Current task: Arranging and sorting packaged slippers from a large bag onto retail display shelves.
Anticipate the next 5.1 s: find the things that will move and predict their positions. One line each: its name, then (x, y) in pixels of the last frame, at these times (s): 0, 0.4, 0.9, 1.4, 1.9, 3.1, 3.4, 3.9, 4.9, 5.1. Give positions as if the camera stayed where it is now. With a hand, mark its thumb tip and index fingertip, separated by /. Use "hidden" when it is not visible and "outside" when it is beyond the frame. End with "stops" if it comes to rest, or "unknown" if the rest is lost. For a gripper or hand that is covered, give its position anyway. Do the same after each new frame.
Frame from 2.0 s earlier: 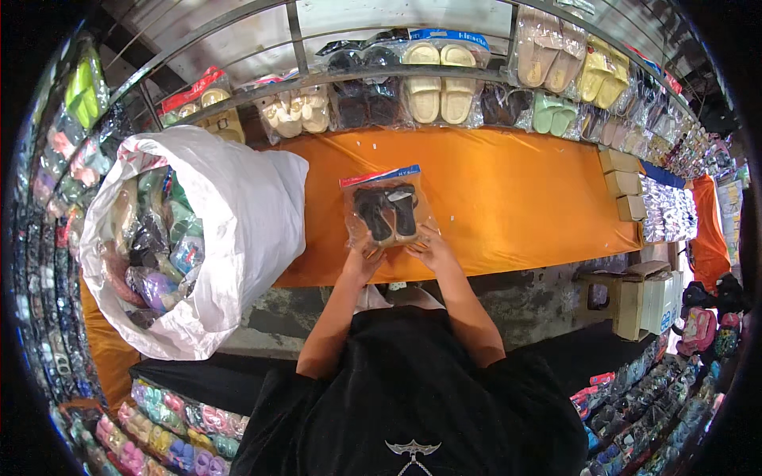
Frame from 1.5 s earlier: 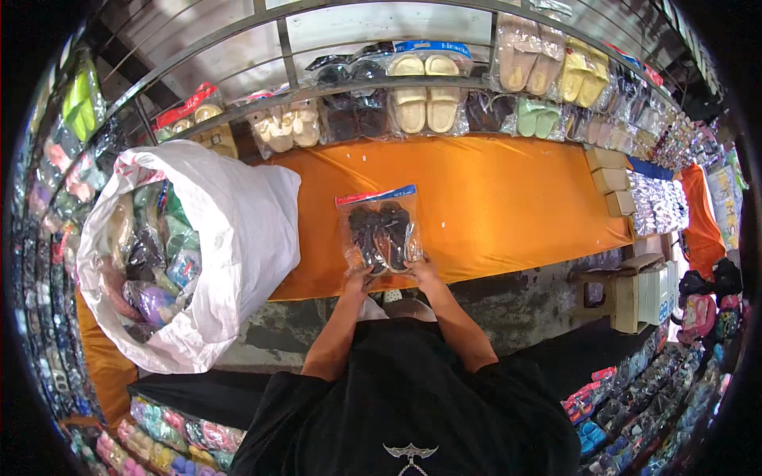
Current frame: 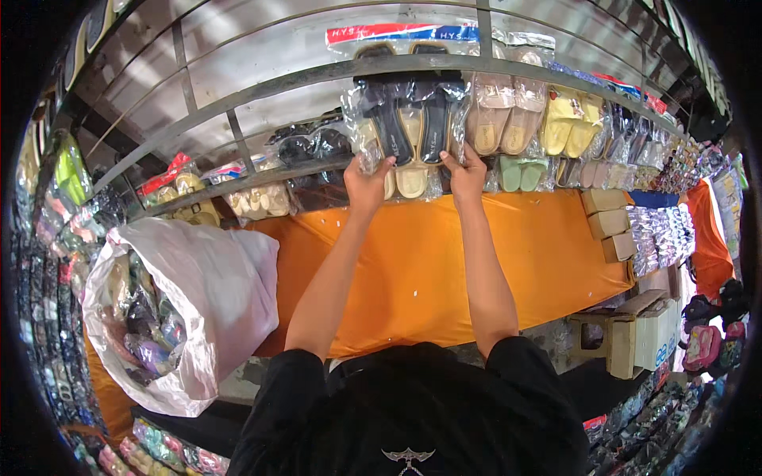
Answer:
bagged pink textured slippers: (116, 338) (116, 338) (116, 338) (116, 338) (116, 338) (116, 338) (116, 338) (112, 338) (118, 322) (129, 320)
left hand: (392, 159)/(383, 153) (400, 156)/(382, 154) (399, 154)/(369, 138) (407, 170)/(399, 152) (405, 181)/(401, 152) (323, 384)/(320, 380) (245, 405)/(253, 400) (128, 354)/(119, 350) (127, 357)/(133, 355) (140, 345)/(157, 342)
right hand: (443, 154)/(451, 140) (448, 150)/(459, 142) (448, 153)/(457, 155) (435, 170)/(444, 145) (425, 177)/(441, 147) (351, 368)/(352, 358) (249, 392)/(249, 386) (128, 349)/(125, 330) (123, 321)/(123, 301) (144, 322)/(148, 306)

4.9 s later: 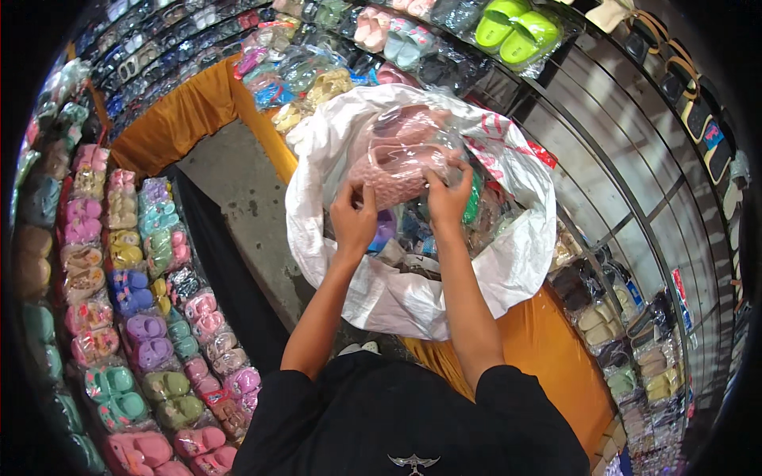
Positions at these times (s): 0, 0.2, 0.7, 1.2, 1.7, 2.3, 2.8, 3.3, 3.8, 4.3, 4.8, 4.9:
bagged pink textured slippers: (402, 155) (410, 170) (386, 185) (408, 187) (571, 261) (526, 365) (532, 366) (535, 364) (535, 364) (547, 375) stops
left hand: (367, 186)/(367, 192) (402, 204)/(404, 222) (401, 226)/(371, 216) (405, 237)/(386, 201) (526, 306)/(521, 253) (512, 363)/(512, 358) (513, 372)/(510, 360) (511, 353)/(505, 353) (513, 353)/(509, 355) (534, 351)/(532, 349) (530, 360)/(532, 348) (528, 358)/(528, 347)
right hand: (423, 168)/(446, 160) (441, 203)/(461, 202) (445, 204)/(463, 192) (453, 219)/(461, 212) (568, 321)/(584, 317) (527, 385)/(530, 388) (537, 387)/(534, 384) (549, 384)/(540, 387) (544, 389)/(540, 388) (558, 392)/(562, 393) stops

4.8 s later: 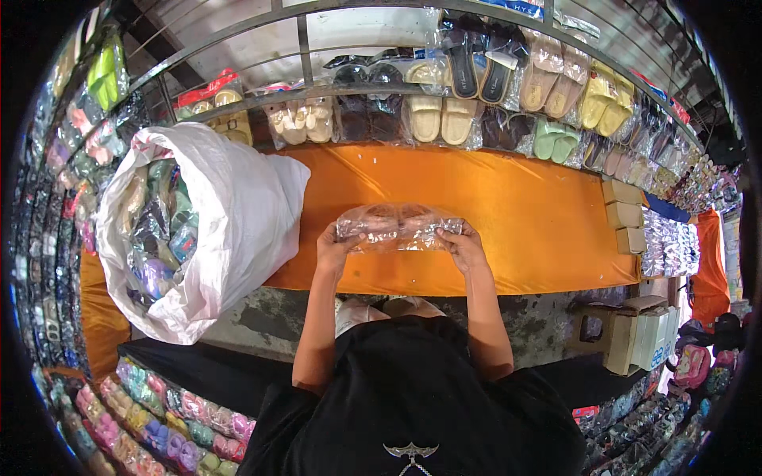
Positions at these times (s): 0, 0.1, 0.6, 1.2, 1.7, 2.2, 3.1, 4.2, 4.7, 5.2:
bagged pink textured slippers: (398, 226) (399, 225) (398, 227) (399, 226) (398, 229) (399, 226) (394, 235) (389, 148) (391, 82) (387, 35)
left hand: (361, 235)/(354, 223) (360, 236)/(350, 226) (359, 234)/(346, 231) (359, 234)/(346, 234) (360, 240)/(353, 217) (349, 245)/(358, 236) (359, 256)/(370, 258) (367, 216)/(368, 214) (366, 141)/(367, 141) (368, 92)/(363, 86)
right hand: (441, 230)/(448, 225) (442, 230)/(449, 225) (440, 240)/(447, 225) (438, 237)/(449, 227) (443, 234)/(454, 213) (448, 234)/(446, 229) (444, 242)/(436, 240) (426, 213)/(437, 198) (423, 137)/(438, 124) (426, 92)/(442, 84)

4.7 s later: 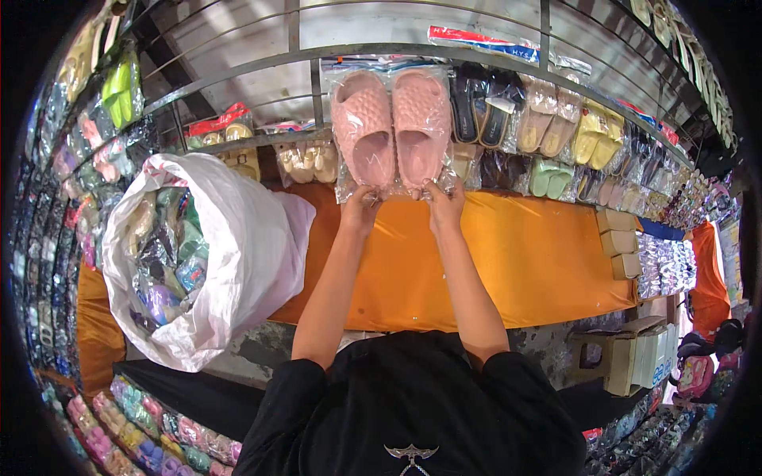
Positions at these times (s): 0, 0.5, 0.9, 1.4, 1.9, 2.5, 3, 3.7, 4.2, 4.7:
bagged pink textured slippers: (392, 129) (388, 82) (388, 79) (383, 78) (383, 78) (381, 76) (385, 83) stops
bagged cream slippers with bear charms: (141, 221) (141, 221) (141, 221) (141, 221) (141, 221) (141, 221) (141, 221) (141, 221) (141, 221) (145, 236)
left hand: (367, 186)/(369, 186) (369, 137)/(364, 131) (365, 131)/(341, 120) (360, 131)/(333, 108) (355, 130)/(339, 106) (347, 149)/(329, 124) (360, 318)/(356, 306) (268, 367)/(268, 366) (145, 329)/(152, 326) (146, 252)/(152, 262)
right hand: (422, 181)/(435, 168) (423, 137)/(438, 128) (418, 130)/(439, 122) (419, 129)/(442, 113) (417, 128)/(433, 101) (414, 140)/(435, 114) (395, 309)/(400, 296) (288, 351)/(294, 344) (156, 288)/(161, 286) (150, 218)/(163, 220)

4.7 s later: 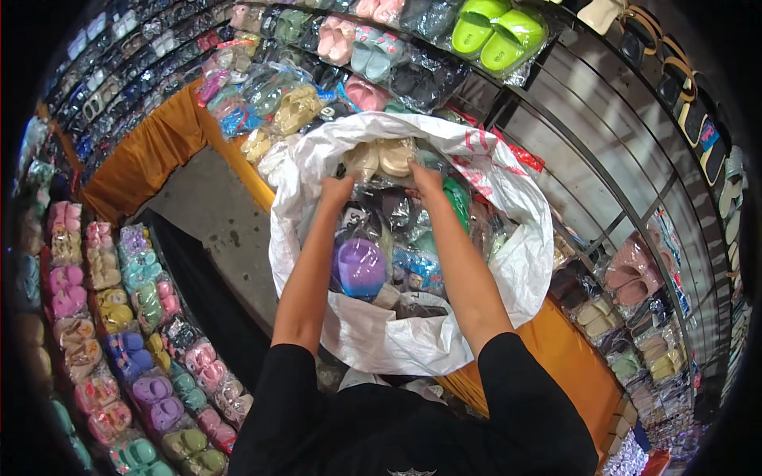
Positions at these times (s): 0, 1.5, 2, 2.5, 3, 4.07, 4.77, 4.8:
bagged cream slippers with bear charms: (380, 161) (577, 316) (531, 366) (518, 367) (512, 367) (539, 381) (544, 378) (545, 378)
left hand: (360, 171)/(344, 180) (547, 348)/(537, 319) (505, 386)/(500, 362) (483, 388)/(482, 378) (480, 384)/(475, 380) (511, 373)/(512, 365) (515, 369)/(516, 359) (515, 368)/(518, 358)
right hand: (413, 158)/(415, 171) (560, 363)/(565, 351) (521, 393)/(524, 386) (510, 398)/(507, 394) (496, 405)/(496, 403) (542, 396)/(540, 391) (545, 392)/(553, 386) (546, 393)/(556, 387)

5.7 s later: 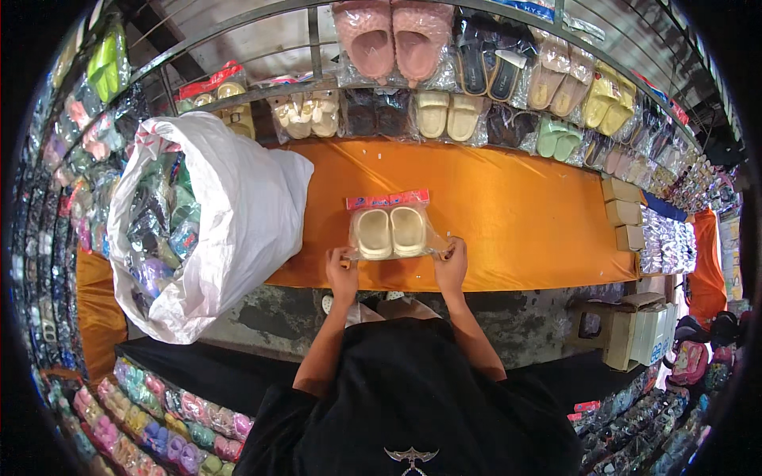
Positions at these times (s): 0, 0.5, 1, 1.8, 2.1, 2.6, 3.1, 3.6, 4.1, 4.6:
bagged cream slippers with bear charms: (391, 230) (391, 229) (376, 204) (278, 65) (291, 36) (287, 39) (280, 40) stops
left hand: (352, 260)/(347, 250) (361, 257)/(366, 255) (357, 253)/(351, 242) (276, 115)/(263, 102) (279, 90)/(267, 78) (282, 92)/(262, 82) (288, 105)/(276, 90) (330, 258)/(327, 243) (307, 327)/(304, 321) (177, 332)/(184, 330)
right hand: (439, 251)/(444, 248) (425, 252)/(423, 250) (407, 251)/(419, 232) (325, 102)/(346, 83) (326, 81)/(343, 64) (327, 85)/(342, 68) (320, 113)/(329, 83) (355, 246)/(360, 222) (338, 301)/(339, 280) (189, 303)/(191, 301)

